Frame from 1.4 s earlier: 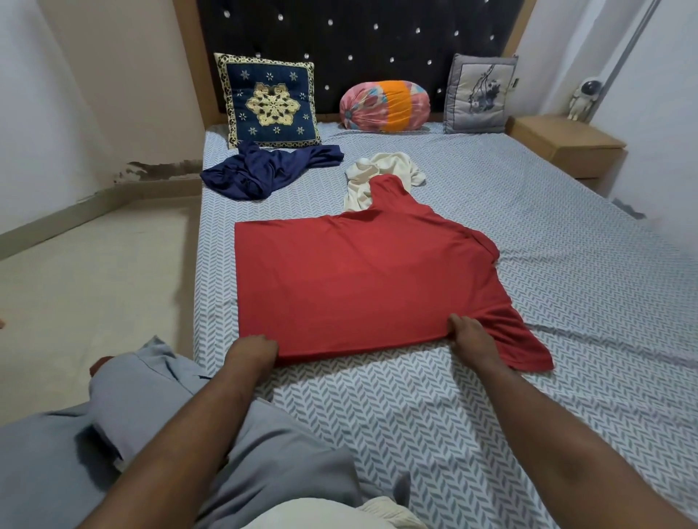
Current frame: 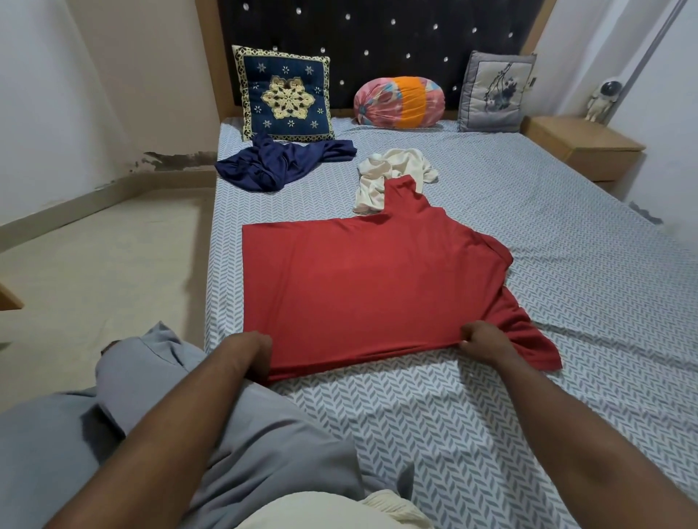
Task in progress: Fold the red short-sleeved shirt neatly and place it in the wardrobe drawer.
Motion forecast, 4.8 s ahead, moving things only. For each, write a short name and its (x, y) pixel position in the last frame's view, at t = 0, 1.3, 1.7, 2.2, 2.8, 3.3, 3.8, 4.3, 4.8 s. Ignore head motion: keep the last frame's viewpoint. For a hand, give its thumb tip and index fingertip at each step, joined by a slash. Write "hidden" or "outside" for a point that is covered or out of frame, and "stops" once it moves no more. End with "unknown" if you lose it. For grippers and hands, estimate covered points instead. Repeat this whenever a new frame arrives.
red short-sleeved polo shirt: (376, 289) (371, 262) (368, 265) (366, 261) (366, 262) (371, 264) (369, 266) (357, 272) (355, 268)
left hand: (267, 374)/(259, 359) (345, 300)/(347, 273) (355, 317)/(354, 282) (358, 318)/(352, 274) (358, 318)/(352, 272) (336, 300)/(316, 282) (291, 283)/(274, 270) (274, 244)/(265, 220) (248, 219)/(255, 220)
right hand: (463, 347)/(471, 347) (433, 292)/(449, 278) (464, 298)/(462, 290) (495, 251)/(502, 246) (500, 267)/(505, 266) (417, 274)/(424, 271) (374, 268)/(381, 261) (380, 228)/(379, 216) (393, 225)/(392, 220)

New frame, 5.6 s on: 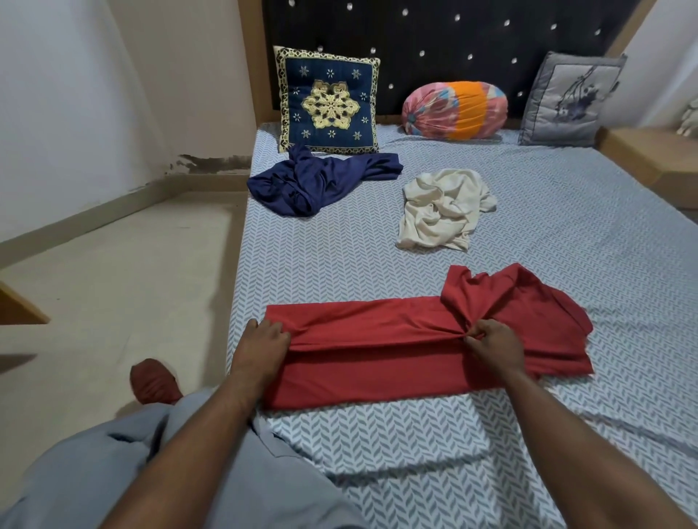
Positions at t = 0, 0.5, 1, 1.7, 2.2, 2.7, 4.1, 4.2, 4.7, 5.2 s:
red short-sleeved polo shirt: (420, 346) (416, 349) (411, 345) (412, 344) (409, 345) stops
left hand: (271, 355)/(274, 352) (318, 335)/(299, 310) (364, 324)/(361, 292) (386, 355)/(404, 310) (407, 345)/(404, 308) (405, 345)/(408, 307) (404, 346)/(407, 303) (404, 346)/(405, 300) (401, 353)/(402, 295) (400, 353)/(401, 296)
right hand: (468, 344)/(469, 342) (416, 340)/(417, 320) (425, 317)/(423, 308) (533, 290)/(558, 295) (580, 343)/(591, 344) (525, 304)/(529, 311) (536, 295)/(533, 283) (504, 297)/(497, 293) (535, 295)/(519, 286) (502, 281)/(503, 271)

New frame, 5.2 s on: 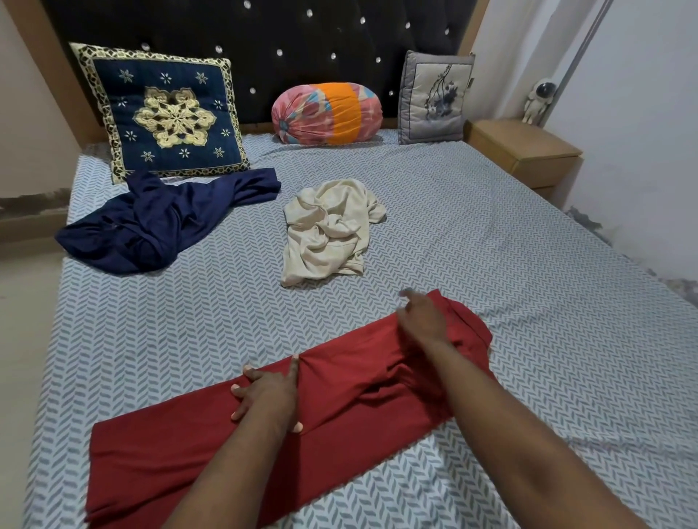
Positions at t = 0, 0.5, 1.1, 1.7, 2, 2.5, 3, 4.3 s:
red short-sleeved polo shirt: (305, 414) (304, 418) (303, 421) (307, 417) (307, 415) (309, 414) (308, 427) (348, 423)
left hand: (301, 429)/(293, 351) (302, 429)/(293, 352) (304, 422)/(289, 368) (307, 446)/(288, 379) (308, 446)/(289, 374) (308, 446)/(290, 369) (296, 451)/(267, 397) outside/(188, 477)
right hand: (400, 309)/(400, 296) (424, 326)/(437, 313) (492, 373)/(485, 379) (485, 368)/(489, 369) (496, 352)/(498, 337) (498, 356)/(500, 363) (416, 357)/(418, 345) (188, 428)/(190, 431)

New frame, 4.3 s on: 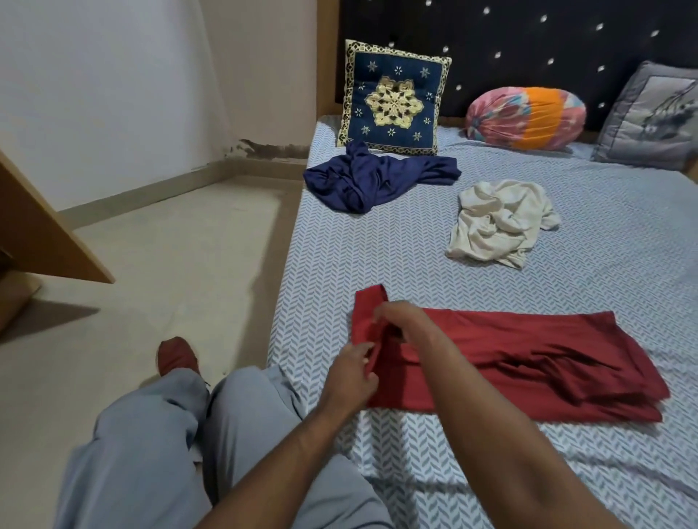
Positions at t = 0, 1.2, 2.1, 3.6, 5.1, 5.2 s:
red short-sleeved polo shirt: (502, 363) (504, 362) (408, 347) (463, 362) (413, 352) (387, 348)
left hand: (368, 379)/(374, 347) (390, 367)/(360, 353) (243, 343)/(250, 332) (462, 386)/(462, 353) (357, 372)/(355, 370) (323, 354)/(324, 349)
right hand: (374, 320)/(375, 322) (364, 335)/(398, 322) (263, 284)/(258, 259) (514, 348)/(502, 314) (374, 296)/(383, 293) (362, 286)/(369, 276)

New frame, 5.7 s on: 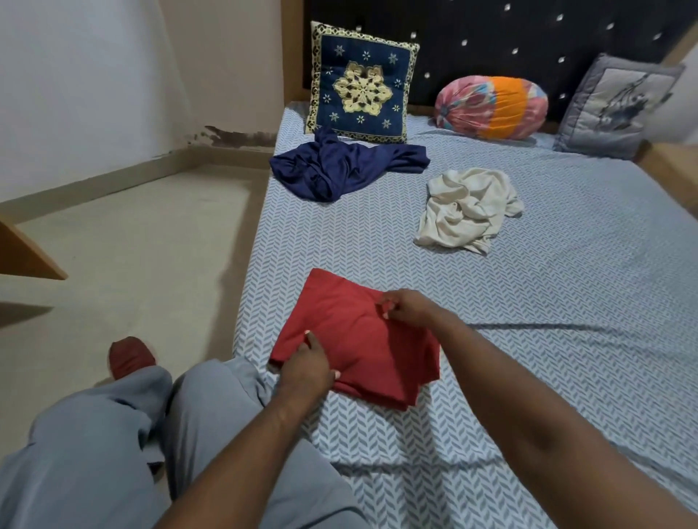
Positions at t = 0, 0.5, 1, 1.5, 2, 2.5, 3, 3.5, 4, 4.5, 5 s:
red short-sleeved polo shirt: (358, 338) (358, 336) (356, 336) (357, 331) (353, 322) (369, 331) (372, 363) (366, 357) stops
left hand: (338, 371)/(303, 328) (417, 409)/(404, 349) (403, 392)/(403, 350) (385, 376)/(395, 352) (346, 334)/(346, 326) (308, 315)/(328, 294) (332, 295)/(339, 285) (335, 390)/(304, 379) (328, 349)/(304, 339) (349, 314)/(346, 315) (357, 292)/(340, 309)
right hand: (388, 317)/(381, 305) (423, 311)/(415, 312) (424, 310)/(418, 313) (428, 309)/(415, 315) (423, 308)/(409, 301) (440, 304)/(433, 288) (439, 305)/(431, 301) (403, 408)/(421, 408) (404, 336)/(427, 351) (393, 311)/(409, 310) (391, 315)/(396, 313)

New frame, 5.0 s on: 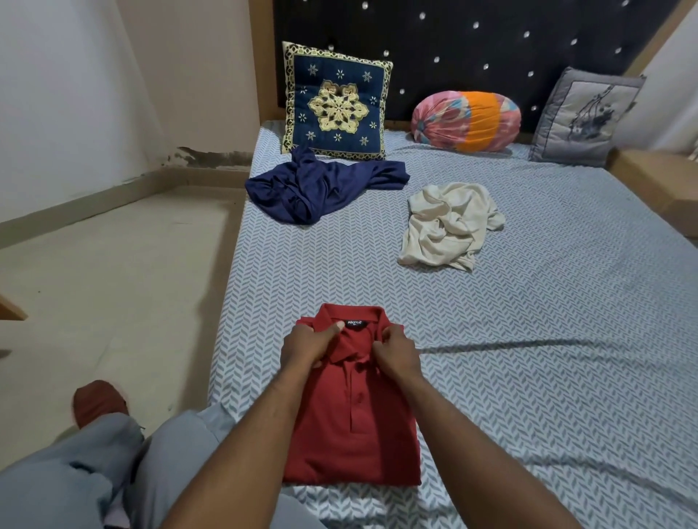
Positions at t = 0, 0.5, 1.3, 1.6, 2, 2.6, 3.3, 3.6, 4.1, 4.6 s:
left hand: (340, 324)/(323, 343) (312, 333)/(299, 327) (331, 366)/(334, 335) (329, 367)/(296, 321) (361, 405)/(347, 382) (331, 416)/(315, 373) (305, 446)/(273, 425) (294, 446)/(283, 446) (320, 386)/(309, 340) (307, 396)/(303, 332)
right hand: (377, 345)/(383, 342) (390, 334)/(397, 343) (376, 358)/(364, 333) (380, 364)/(390, 334) (379, 384)/(380, 371) (376, 433)/(401, 387) (397, 483)/(405, 478) (396, 426)/(425, 438) (382, 385)/(399, 356) (376, 390)/(383, 333)

